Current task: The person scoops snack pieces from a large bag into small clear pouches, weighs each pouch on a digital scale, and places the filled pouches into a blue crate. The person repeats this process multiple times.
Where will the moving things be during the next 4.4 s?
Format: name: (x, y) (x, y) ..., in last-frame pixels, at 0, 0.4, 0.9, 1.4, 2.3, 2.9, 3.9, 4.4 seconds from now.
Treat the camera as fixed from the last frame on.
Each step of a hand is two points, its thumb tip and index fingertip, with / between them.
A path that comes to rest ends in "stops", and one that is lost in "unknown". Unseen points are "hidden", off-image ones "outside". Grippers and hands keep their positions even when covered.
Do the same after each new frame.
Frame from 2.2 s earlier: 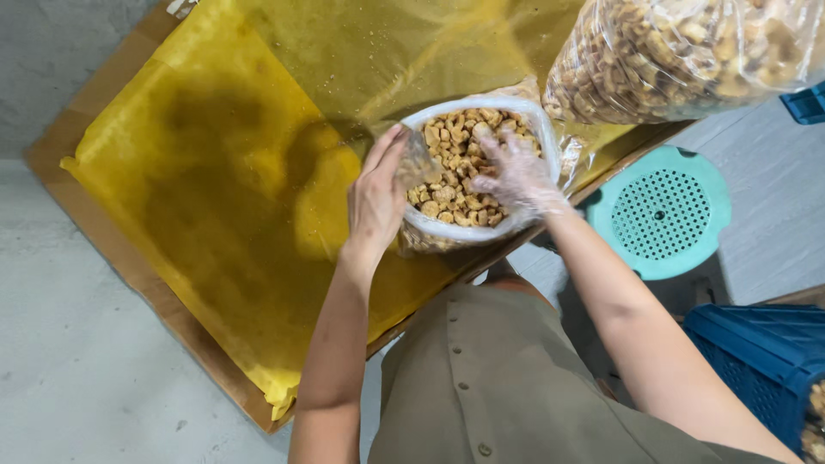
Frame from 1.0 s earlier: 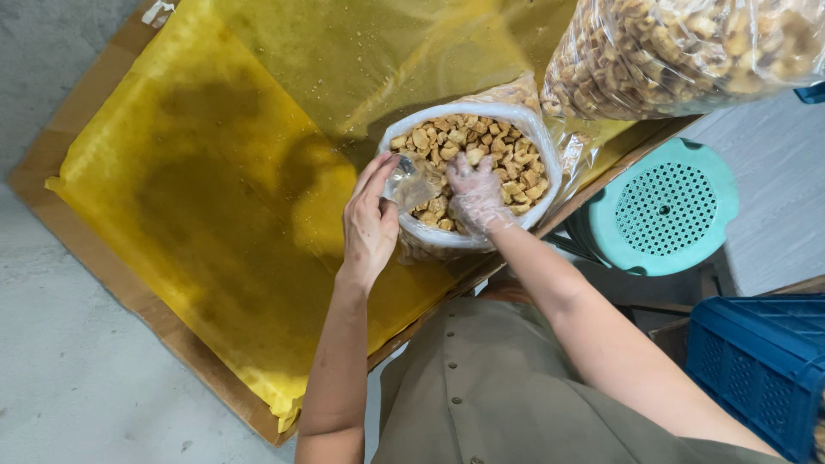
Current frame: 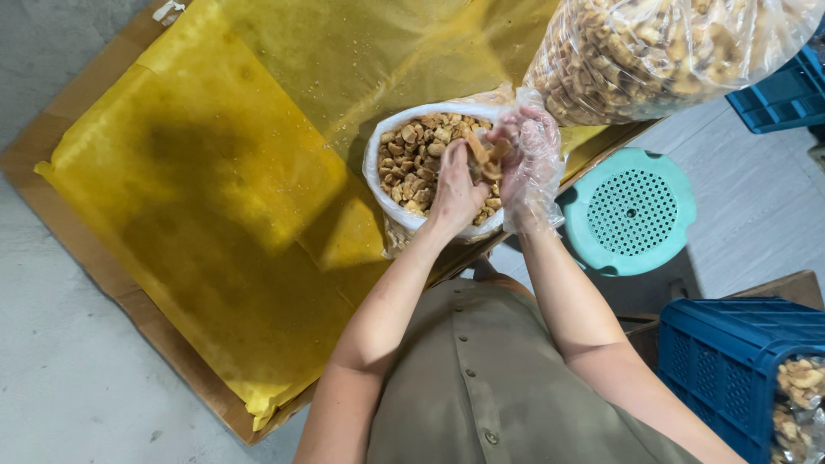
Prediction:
small clear pouch: (482, 160) (444, 155) (387, 152) (384, 150) (478, 162) (454, 158) (398, 152) (409, 154)
handful of snack pieces: hidden hidden hidden (441, 179) (500, 140) hidden hidden hidden
left hand: (479, 187)/(465, 143) (438, 176)/(434, 138) (381, 172)/(375, 129) (373, 168)/(366, 126) (476, 183)/(460, 134) (443, 180)/(444, 141) (387, 172)/(384, 127) (403, 181)/(399, 127)
right hand: (531, 127)/(526, 114) (515, 110)/(513, 99) (402, 209)/(403, 174) (432, 202)/(422, 175) (508, 152)/(521, 113) (544, 110)/(544, 114) (458, 214)/(459, 173) (480, 169)/(479, 158)

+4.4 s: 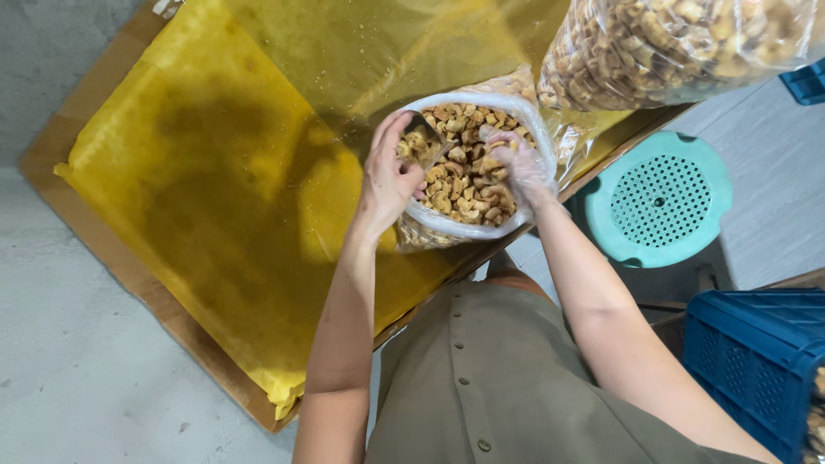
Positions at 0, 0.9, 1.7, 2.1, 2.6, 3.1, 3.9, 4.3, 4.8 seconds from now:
small clear pouch: (420, 144) (502, 151) (465, 159) (464, 174) (417, 172) (448, 157) (399, 168) (331, 187) (346, 180)
handful of snack pieces: (498, 157) (534, 143) (493, 150) hidden hidden hidden hidden hidden hidden
left hand: (415, 172)/(409, 116) (500, 172)/(487, 130) (456, 174)/(466, 136) (446, 184)/(459, 145) (401, 192)/(406, 146) (429, 179)/(441, 128) (383, 188)/(387, 144) (316, 210)/(311, 172) (331, 203)/(330, 165)
right hand: (494, 155)/(493, 144) (556, 137)/(548, 126) (510, 152)/(509, 168) (559, 107)/(551, 113) (497, 208)/(486, 196) (516, 168)/(510, 162) (492, 162)/(485, 154) (419, 171)/(422, 163) (456, 181)/(451, 164)

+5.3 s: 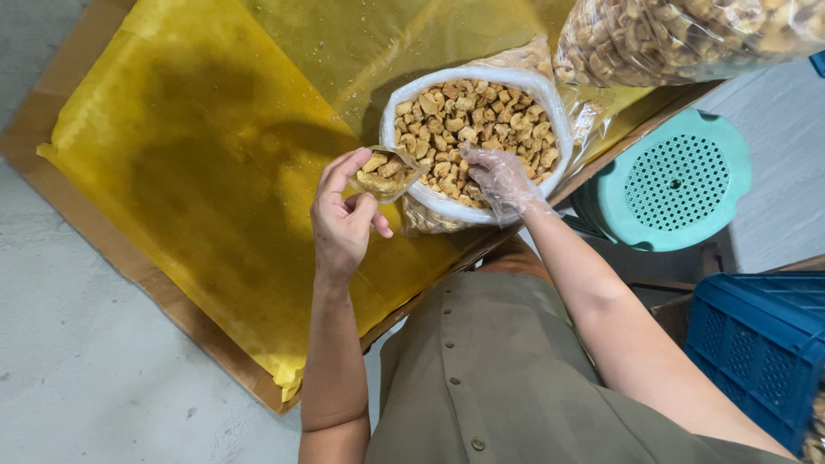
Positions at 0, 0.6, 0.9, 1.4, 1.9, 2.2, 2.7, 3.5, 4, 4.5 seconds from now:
small clear pouch: (388, 173) (466, 158) (468, 147) (465, 145) (468, 148) (479, 145) (497, 144) outside outside outside
left hand: (367, 198)/(367, 155) (453, 180)/(469, 134) (457, 168)/(470, 122) (450, 169)/(463, 122) (453, 170)/(464, 123) (465, 167)/(477, 119) (484, 156)/(505, 112) (806, 462)/outside outside outside
right hand: (472, 173)/(468, 160) (480, 173)/(476, 168) (483, 174)/(478, 167) (492, 163)/(492, 166) (622, 123)/(625, 129) (644, 93)/(646, 98) (599, 136)/(605, 118) (781, 416)/(789, 405) outside outside

